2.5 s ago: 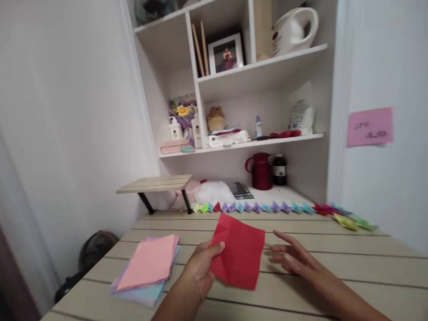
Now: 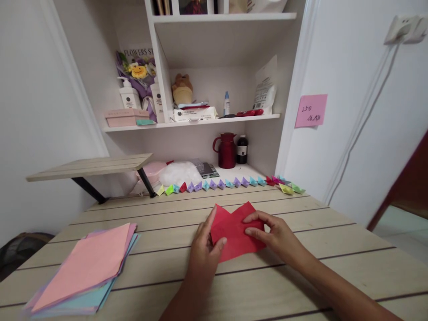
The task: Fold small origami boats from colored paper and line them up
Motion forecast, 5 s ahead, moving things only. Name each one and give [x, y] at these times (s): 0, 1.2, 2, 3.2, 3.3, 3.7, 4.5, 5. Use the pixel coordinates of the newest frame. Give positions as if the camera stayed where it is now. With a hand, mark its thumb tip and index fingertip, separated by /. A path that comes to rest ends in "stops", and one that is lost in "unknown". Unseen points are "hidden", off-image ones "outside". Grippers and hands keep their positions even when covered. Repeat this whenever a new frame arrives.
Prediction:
red origami paper: [236, 233] [234, 245] [235, 243] [236, 239] [225, 230] [230, 240] [256, 266] [251, 247]
left hand: [223, 238]/[216, 212] [216, 258]/[236, 253] [220, 259]/[241, 248] [240, 256]/[237, 232] [235, 247]/[237, 236] [225, 232]/[224, 238] [224, 253]/[248, 247] [235, 260]/[243, 253]
right hand: [247, 230]/[246, 225] [256, 248]/[245, 246] [246, 231]/[243, 224] [238, 225]/[240, 220] [237, 224]/[239, 221] [244, 218]/[234, 212] [242, 248]/[247, 256] [251, 223]/[246, 233]

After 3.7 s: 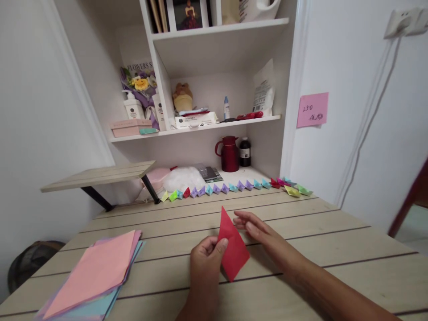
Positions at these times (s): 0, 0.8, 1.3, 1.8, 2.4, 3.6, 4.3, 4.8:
red origami paper: [233, 246] [261, 273] [255, 253] [251, 250] [243, 248] [238, 248] [236, 226] [232, 231]
left hand: [227, 238]/[227, 244] [227, 260]/[251, 253] [240, 267]/[248, 259] [234, 261]/[240, 258] [234, 266]/[241, 263] [236, 267]/[248, 259] [219, 240]/[214, 227] [229, 243]/[227, 241]
right hand: [246, 223]/[236, 217] [246, 255]/[252, 263] [254, 228]/[250, 239] [261, 259]/[245, 242] [249, 239]/[254, 242] [246, 244]/[244, 238] [240, 237]/[252, 237] [238, 241]/[243, 244]

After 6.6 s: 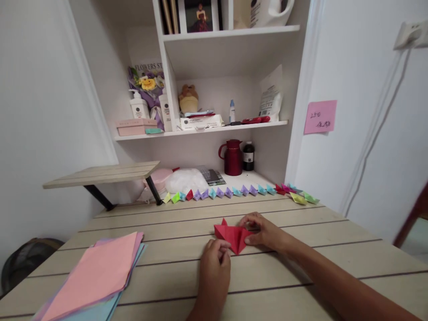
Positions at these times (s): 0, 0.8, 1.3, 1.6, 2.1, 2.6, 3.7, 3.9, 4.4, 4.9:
red origami paper: [233, 236] [225, 239] [227, 229] [228, 236] [226, 249] [235, 223] [235, 242] [232, 261] [239, 231] [237, 235]
left hand: [225, 254]/[232, 249] [229, 245]/[215, 224] [220, 236]/[215, 221] [219, 232]/[225, 229] [232, 246]/[223, 241] [227, 243]/[220, 232] [228, 239]/[227, 239] [227, 239]/[225, 251] [228, 238]/[226, 235] [228, 241]/[228, 245]
right hand: [248, 243]/[243, 231] [240, 243]/[241, 246] [242, 236]/[248, 236] [241, 241]/[246, 240] [234, 258]/[237, 249] [240, 229]/[245, 232] [235, 240]/[245, 246] [232, 258]/[244, 259] [239, 229]/[247, 239] [236, 235]/[246, 243]

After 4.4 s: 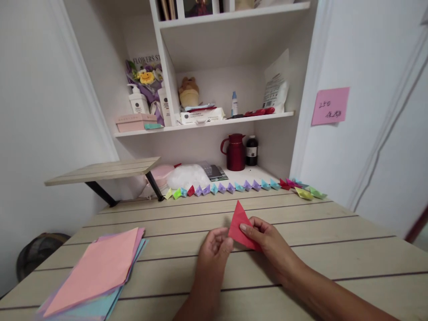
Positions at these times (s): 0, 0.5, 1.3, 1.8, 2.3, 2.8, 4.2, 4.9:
red origami paper: [241, 227] [238, 231] [237, 236] [242, 240] [250, 260] [241, 269] [237, 273] [238, 278]
left hand: [229, 234]/[227, 230] [229, 237]/[230, 241] [226, 236]/[227, 243] [229, 238]/[229, 247] [239, 248]/[238, 254] [223, 248]/[229, 239] [223, 259]/[232, 249] [227, 274]/[238, 267]
right hand: [240, 225]/[249, 235] [237, 231]/[247, 239] [251, 227]/[236, 212] [244, 247]/[235, 219] [247, 255]/[249, 247] [246, 261]/[245, 255] [244, 262]/[243, 257] [254, 278]/[245, 268]

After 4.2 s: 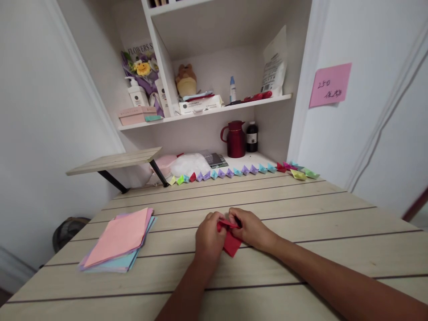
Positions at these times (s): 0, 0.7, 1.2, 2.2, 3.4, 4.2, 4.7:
left hand: [219, 229]/[226, 221] [222, 240]/[232, 235] [219, 244]/[232, 238] [226, 253]/[227, 239] [219, 238]/[223, 233] [223, 240]/[220, 220] [223, 240]/[218, 227]
right hand: [237, 231]/[235, 227] [244, 242]/[236, 235] [235, 236]/[232, 242] [244, 249]/[235, 242] [232, 231]/[225, 232] [230, 233]/[226, 225] [230, 231]/[228, 230]

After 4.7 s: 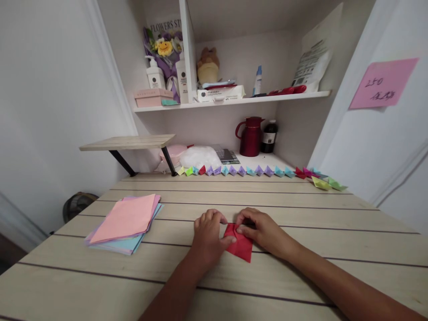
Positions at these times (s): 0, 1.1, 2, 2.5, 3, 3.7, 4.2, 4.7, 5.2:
red origami paper: [239, 243] [243, 253] [241, 224] [238, 213] [237, 219] [229, 231] [233, 227] [232, 225] [229, 227]
left hand: [231, 238]/[226, 224] [235, 245]/[230, 232] [228, 223]/[231, 217] [233, 219]/[229, 221] [229, 226]/[227, 226] [212, 222]/[225, 221] [231, 233]/[232, 237] [226, 228]/[225, 233] [225, 231]/[224, 221]
right hand: [240, 230]/[238, 229] [236, 238]/[237, 238] [241, 225]/[242, 228] [240, 219]/[238, 212] [239, 220]/[240, 220] [241, 236]/[235, 239] [243, 229]/[240, 232] [237, 224]/[243, 230] [234, 224]/[242, 229]

